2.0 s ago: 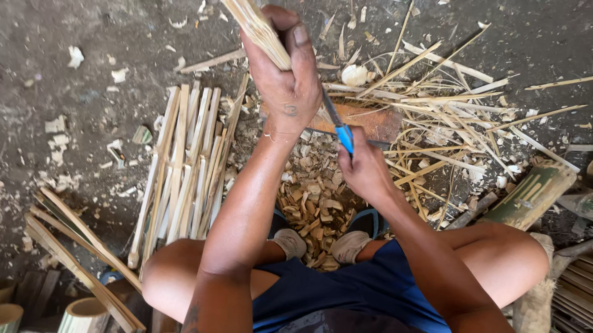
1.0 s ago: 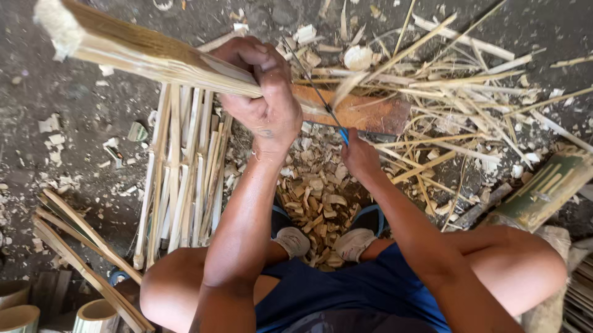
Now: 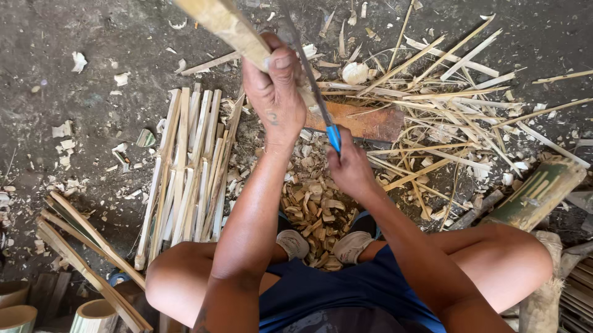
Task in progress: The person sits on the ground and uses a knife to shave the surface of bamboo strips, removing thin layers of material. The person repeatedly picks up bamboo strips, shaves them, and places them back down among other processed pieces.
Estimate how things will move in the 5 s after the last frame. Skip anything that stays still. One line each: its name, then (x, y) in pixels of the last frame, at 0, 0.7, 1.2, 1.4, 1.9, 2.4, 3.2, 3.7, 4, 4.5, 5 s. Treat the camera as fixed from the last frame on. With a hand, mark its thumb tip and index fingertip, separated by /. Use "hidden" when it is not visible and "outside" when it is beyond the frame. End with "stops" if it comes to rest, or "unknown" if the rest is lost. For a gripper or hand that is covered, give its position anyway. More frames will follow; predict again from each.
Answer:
knife with blue handle: (317, 97) (343, 120) (344, 124) (314, 123) (330, 141) (330, 117) (321, 106) (330, 117) (336, 155) (314, 123) (318, 123)
pale bamboo strip: (259, 54) (232, 53) (218, 63) (208, 68) (202, 72) (247, 95) (224, 130) (222, 108) (223, 120) (216, 106) (193, 100)
left hand: (283, 58)/(287, 48) (252, 56)/(264, 52) (238, 63)/(249, 58) (228, 72)/(239, 66) (224, 72)/(232, 70) (268, 102)/(289, 93) (238, 140)/(259, 127) (233, 122)/(258, 109) (235, 126)/(256, 112) (230, 114)/(254, 98) (213, 106)/(238, 97)
right hand: (334, 150)/(335, 140) (340, 150)/(346, 144) (339, 155)/(348, 147) (330, 149)/(336, 138) (335, 153)/(344, 142) (337, 164)/(341, 158) (320, 154)/(324, 148) (327, 153)/(331, 146) (330, 161)/(338, 148) (319, 158)/(326, 145) (324, 154)/(329, 146)

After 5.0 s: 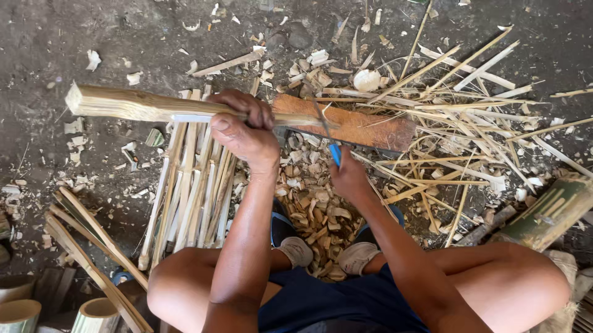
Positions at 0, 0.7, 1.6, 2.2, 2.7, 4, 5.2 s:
knife with blue handle: (327, 131) (336, 152) (339, 139) (280, 153) (207, 196) (225, 179) (358, 143)
pale bamboo strip: (204, 112) (206, 126) (261, 61) (219, 107) (152, 179) (109, 249) (109, 249)
pale bamboo strip: hidden hidden hidden hidden hidden (126, 174) (274, 113)
left hand: (224, 119)/(248, 109) (240, 127)/(258, 118) (293, 100)/(283, 83) (234, 130)/(222, 130) (163, 206)/(153, 209) (150, 223)/(141, 215) (289, 95)/(268, 65)
right hand: (332, 163)/(337, 155) (335, 159)/(344, 147) (343, 175)/(349, 175) (305, 193)/(307, 189) (250, 221)/(257, 214) (255, 220)/(261, 214) (375, 213)/(382, 189)

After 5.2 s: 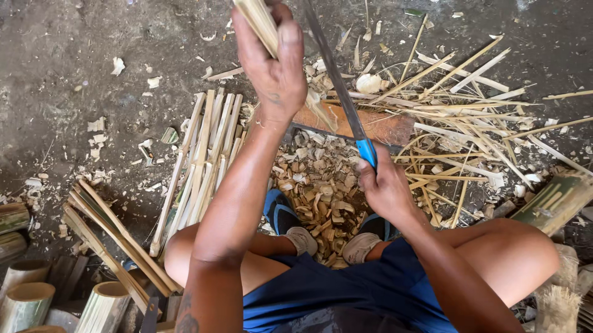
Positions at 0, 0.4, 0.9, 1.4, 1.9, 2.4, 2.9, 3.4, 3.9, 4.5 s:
knife with blue handle: (347, 104) (346, 129) (345, 118) (362, 121) (348, 126) (349, 120) (363, 76) (353, 124) (355, 119) (364, 116)
pale bamboo strip: (273, 42) (298, 64) (298, 54) (349, 26) (329, 18) (303, 34) (309, 13) (345, 13) (327, 17) (313, 14)
left hand: (284, 22)/(269, 3) (313, 61)/(286, 41) (325, 53)/(298, 16) (366, 28)/outside (347, 17)/(336, 3) (319, 46)/(319, 38) (316, 19)/(319, 9) (349, 17)/(351, 9) (328, 28)/(335, 20) (329, 31)/(334, 22)
right hand: (363, 164)/(369, 145) (361, 157)/(362, 143) (356, 148)/(356, 136) (365, 131)/(371, 115) (349, 137)/(360, 130) (348, 135)/(357, 128) (357, 116)/(361, 113) (346, 137)/(349, 139) (353, 120)/(359, 113) (365, 131)/(371, 126)

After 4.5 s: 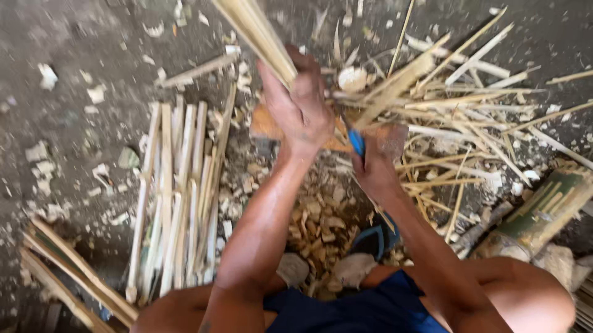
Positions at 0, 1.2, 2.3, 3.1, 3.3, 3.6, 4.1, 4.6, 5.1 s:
knife with blue handle: (352, 135) (347, 132) (329, 146) (289, 136) (345, 138) (280, 126) (324, 145) (337, 172) (344, 180)
pale bamboo strip: (273, 54) (227, 145) (255, 155) (202, 168) (203, 162) (192, 160) (156, 155) (177, 157) (194, 152)
left hand: (299, 83)/(305, 57) (219, 160)/(256, 132) (270, 184)/(293, 143) (213, 187)/(243, 149) (205, 182)/(235, 146) (196, 184)/(229, 147) (150, 161)/(189, 135) (169, 181)/(207, 143) (187, 173)/(225, 138)
right hand: (354, 154)/(360, 147) (362, 189)/(365, 166) (346, 180)/(353, 163) (327, 175)/(330, 160) (342, 173)/(349, 167) (328, 180)/(328, 166) (329, 166)/(337, 155) (334, 169)/(342, 156) (337, 180)/(346, 168)

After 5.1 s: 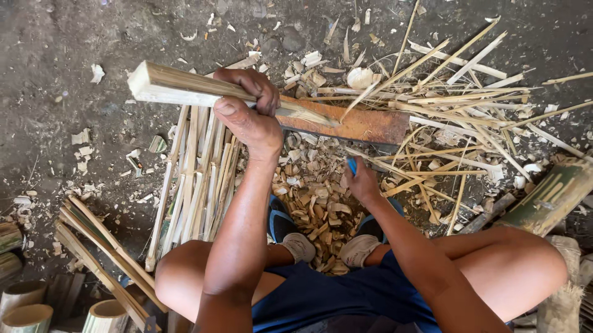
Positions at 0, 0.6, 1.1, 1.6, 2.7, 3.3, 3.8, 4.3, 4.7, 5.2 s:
knife with blue handle: (350, 162) (341, 98) (324, 108) (316, 104) (340, 116) (337, 111) (344, 123) (352, 139) (360, 141) (327, 102)
pale bamboo strip: (227, 93) (254, 74) (259, 61) (236, 60) (217, 57) (225, 39) (230, 42) (318, 54) (297, 62) (262, 66)
left hand: (222, 104)/(250, 90) (271, 73)/(268, 53) (269, 77)/(282, 71) (263, 73)/(269, 53) (242, 63)/(255, 55) (248, 56)/(262, 50) (255, 51)/(259, 41) (268, 33)/(255, 7) (308, 69)/(300, 49) (236, 51)/(270, 41)
right hand: (344, 161)/(352, 152) (353, 153)/(358, 130) (339, 145)/(344, 129) (333, 148)/(335, 141) (340, 151)/(348, 141) (343, 156)/(350, 137) (346, 149)/(357, 140) (350, 166)/(354, 166) (355, 172)/(361, 172) (349, 162)/(352, 143)

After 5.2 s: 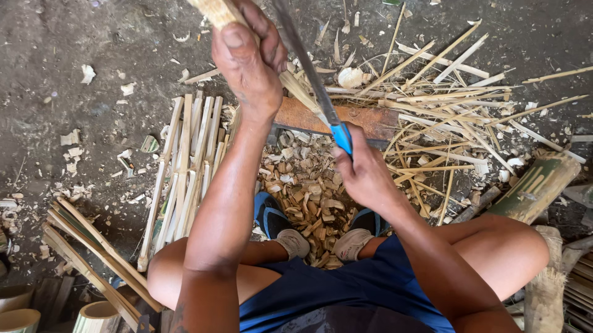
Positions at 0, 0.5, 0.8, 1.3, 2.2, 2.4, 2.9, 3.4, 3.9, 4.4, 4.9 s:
knife with blue handle: (320, 94) (319, 139) (332, 127) (312, 141) (350, 137) (350, 125) (333, 113) (345, 127) (337, 117) (346, 124) (342, 117)
pale bamboo strip: (259, 51) (221, 83) (220, 99) (219, 100) (205, 86) (219, 69) (281, 25) (261, 26) (237, 43) (217, 50) (306, 22)
left hand: (235, 35)/(266, 29) (201, 96)/(226, 82) (203, 118)/(228, 102) (195, 110)/(218, 94) (191, 95)/(212, 73) (206, 72)/(224, 52) (295, 20)/(293, 14) (274, 24)/(278, 17) (251, 45)/(263, 41) (224, 60)/(236, 42) (305, 37)/(309, 12)
right hand: (342, 152)/(344, 134) (330, 156)/(333, 142) (338, 156)/(343, 149) (321, 148)/(326, 135) (337, 143)/(345, 134) (344, 154)/(356, 151) (336, 132)/(344, 122) (347, 148)/(352, 142) (333, 150)/(340, 141) (344, 154)/(351, 148) (351, 144)/(356, 139)

